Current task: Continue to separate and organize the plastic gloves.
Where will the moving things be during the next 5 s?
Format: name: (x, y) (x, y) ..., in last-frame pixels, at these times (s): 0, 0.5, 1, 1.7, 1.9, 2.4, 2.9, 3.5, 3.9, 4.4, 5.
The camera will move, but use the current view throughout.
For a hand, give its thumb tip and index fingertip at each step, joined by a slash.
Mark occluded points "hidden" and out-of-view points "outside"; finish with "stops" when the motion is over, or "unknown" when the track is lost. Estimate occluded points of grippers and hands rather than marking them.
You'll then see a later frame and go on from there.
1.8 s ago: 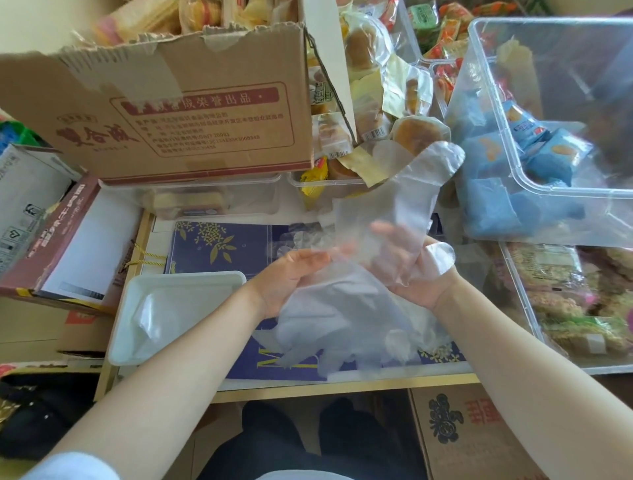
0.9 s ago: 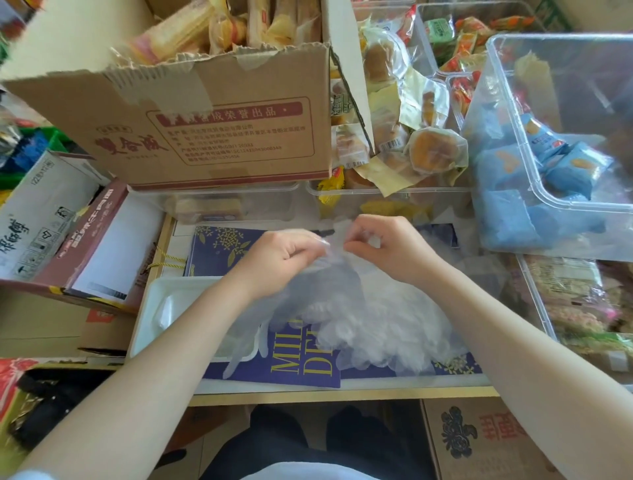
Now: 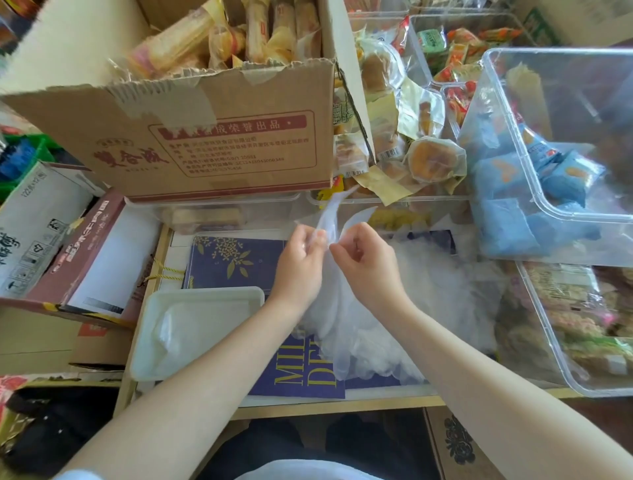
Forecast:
stack of clear plastic gloves: (331, 297) (330, 289) (330, 276) (341, 273) (340, 269) (339, 282) (335, 284) (339, 287) (308, 325) (298, 318) (340, 313)
clear plastic glove: hidden hidden hidden hidden hidden hidden hidden hidden hidden (401, 303) (424, 244)
left hand: (320, 228)/(324, 245) (336, 230)/(340, 235) (317, 227)/(330, 243) (305, 276)/(313, 267) (297, 270)/(305, 270) (312, 257)/(319, 255) (302, 222)/(304, 239) (314, 240)/(318, 243) (285, 270)/(285, 273) (276, 262)/(271, 278) (345, 265)/(349, 276)
right hand: (335, 247)/(348, 253) (340, 257)/(316, 241) (362, 238)/(383, 199) (384, 221)/(376, 246) (374, 237)/(364, 246) (351, 275)/(354, 269) (362, 284)/(358, 281) (368, 258)/(363, 271) (344, 326)/(345, 311) (391, 307)/(392, 288) (411, 244)/(416, 242)

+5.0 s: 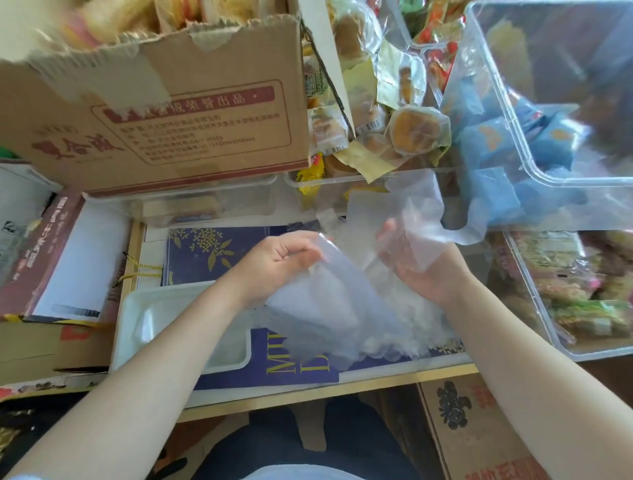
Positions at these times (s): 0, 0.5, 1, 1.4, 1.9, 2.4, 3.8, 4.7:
stack of clear plastic gloves: (326, 302) (327, 312) (269, 311) (241, 295) (235, 253) (272, 276) (277, 255) (306, 250)
clear plastic glove: (410, 223) (386, 238) (352, 266) (330, 254) (318, 252) hidden hidden hidden
left hand: (329, 250)/(334, 262) (326, 247)/(333, 256) (290, 251)/(298, 263) (240, 222)/(248, 234) (185, 202)/(193, 207) (233, 183)/(246, 190) (242, 181)/(240, 189) (296, 230)/(284, 220)
right hand: (397, 223)/(402, 220) (386, 238)/(386, 232) (334, 235)/(329, 190) (330, 218)/(337, 223) (306, 223)/(322, 240) (302, 206)/(304, 212) (304, 220)/(298, 218) (344, 196)/(344, 204)

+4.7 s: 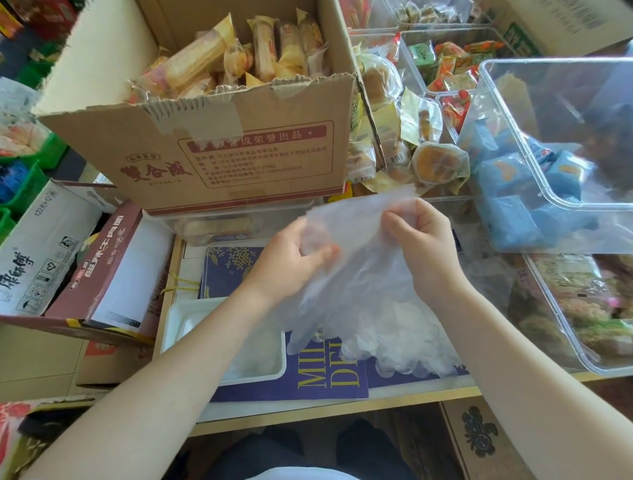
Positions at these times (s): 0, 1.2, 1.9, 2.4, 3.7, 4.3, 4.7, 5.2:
stack of clear plastic gloves: (351, 262) (359, 267) (377, 290) (377, 268) (338, 294) (316, 317) (339, 307) (345, 306)
clear plastic glove: hidden hidden hidden hidden hidden (419, 297) (425, 236) (402, 239)
left hand: (344, 244)/(333, 235) (303, 250)/(322, 273) (358, 251)/(340, 259) (343, 235)/(351, 239) (296, 247)/(292, 265) (295, 260)/(296, 279) (347, 262)/(355, 275) (349, 247)/(354, 264)
right hand: (385, 216)/(386, 222) (402, 226)/(394, 228) (404, 233)/(399, 240) (403, 286)/(397, 282) (396, 332)/(395, 331) (412, 307)/(407, 296) (427, 255)/(413, 261) (414, 239)/(399, 242)

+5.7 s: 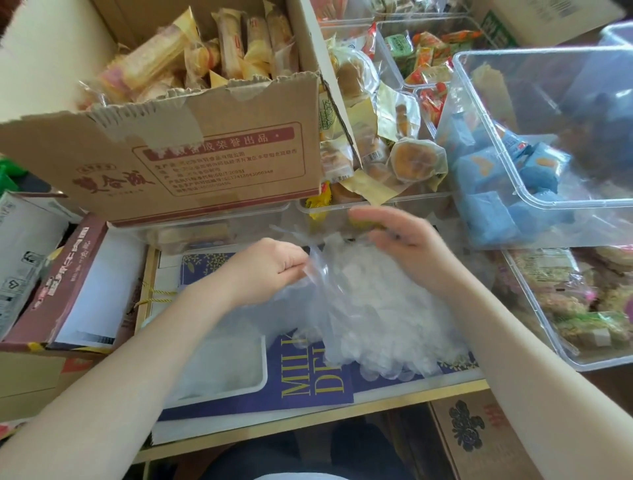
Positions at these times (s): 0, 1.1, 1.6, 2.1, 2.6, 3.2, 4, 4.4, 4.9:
stack of clear plastic gloves: (277, 312) (315, 271) (356, 298) (373, 280) (384, 280) (361, 289) (316, 313) (284, 333) (291, 357)
clear plastic glove: (356, 277) (428, 290) hidden hidden hidden hidden hidden hidden hidden
clear plastic glove: hidden hidden hidden hidden hidden hidden hidden (386, 297) (386, 256)
left hand: (306, 267)/(301, 277) (289, 214)/(295, 222) (315, 209)/(330, 220) (316, 218)/(346, 244) (345, 278)/(340, 278) (313, 264)/(330, 256) (267, 262)/(270, 283) (256, 275)/(252, 297) (292, 285)/(294, 304)
right hand: (370, 234)/(351, 208) (430, 250)/(423, 252) (383, 251)/(392, 248) (404, 228)/(405, 229) (417, 226)/(419, 229) (389, 280)/(386, 274) (388, 334)/(387, 329) (379, 312)/(380, 285) (385, 256)/(381, 260)

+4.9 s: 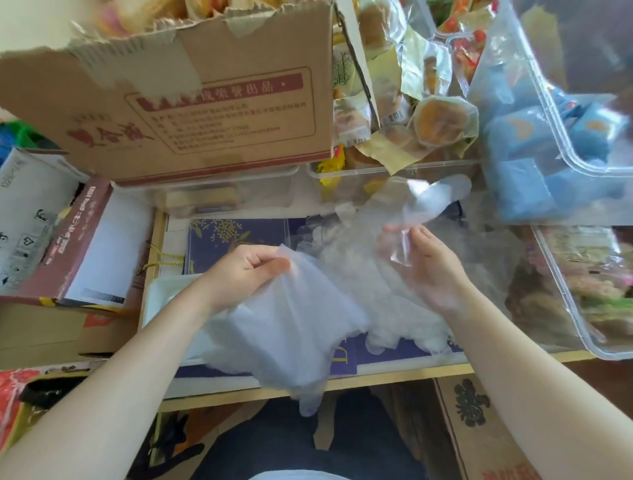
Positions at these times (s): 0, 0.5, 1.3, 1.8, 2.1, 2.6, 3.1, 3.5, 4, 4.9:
stack of clear plastic gloves: (292, 327) (297, 328) (239, 308) (226, 287) (274, 272) (279, 288) (315, 268) (316, 269) (348, 288) (277, 306)
clear plastic glove: (401, 228) (393, 232) (346, 275) (320, 267) hidden hidden hidden hidden hidden hidden
left hand: (295, 252)/(298, 273) (315, 256)/(334, 260) (280, 233)/(285, 252) (230, 205)/(221, 230) (232, 167)/(252, 191) (254, 210)/(274, 234) (286, 261)/(281, 255) (273, 244)/(272, 249) (283, 284)/(283, 283) (254, 255)/(257, 267)
right hand: (399, 228)/(394, 231) (391, 243)/(365, 233) (341, 240)/(335, 251) (345, 235)/(349, 264) (315, 225)/(321, 241) (323, 210)/(318, 221) (366, 211)/(363, 219) (341, 225)/(359, 222) (368, 247)/(368, 244) (377, 293)/(389, 252)

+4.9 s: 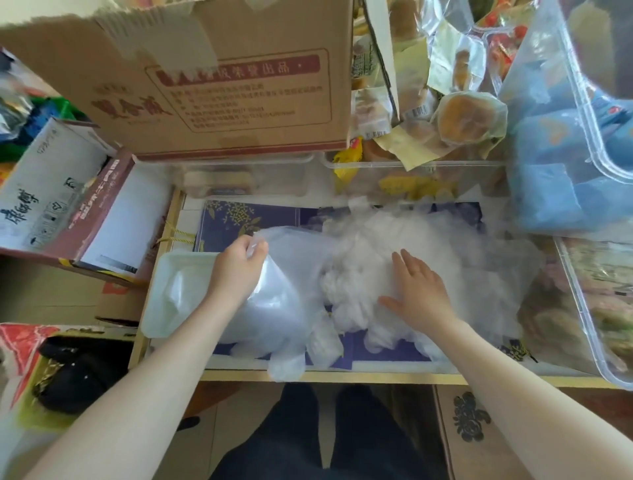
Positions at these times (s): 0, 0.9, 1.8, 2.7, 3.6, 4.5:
stack of clear plastic gloves: (277, 292) (296, 313) (250, 298) (297, 269) (316, 247) (337, 240)
clear plastic glove: (401, 267) (380, 200) (337, 266) (306, 289) hidden hidden
left hand: (259, 239)/(260, 252) (298, 244)/(312, 259) (290, 247)/(298, 252) (276, 187)/(287, 210) (286, 243)/(299, 223) (297, 206)/(293, 223)
right hand: (380, 291)/(397, 251) (384, 226)/(384, 220) (302, 230)/(306, 230) (337, 197)/(339, 208) (365, 194)/(363, 201) (355, 209)/(391, 195)

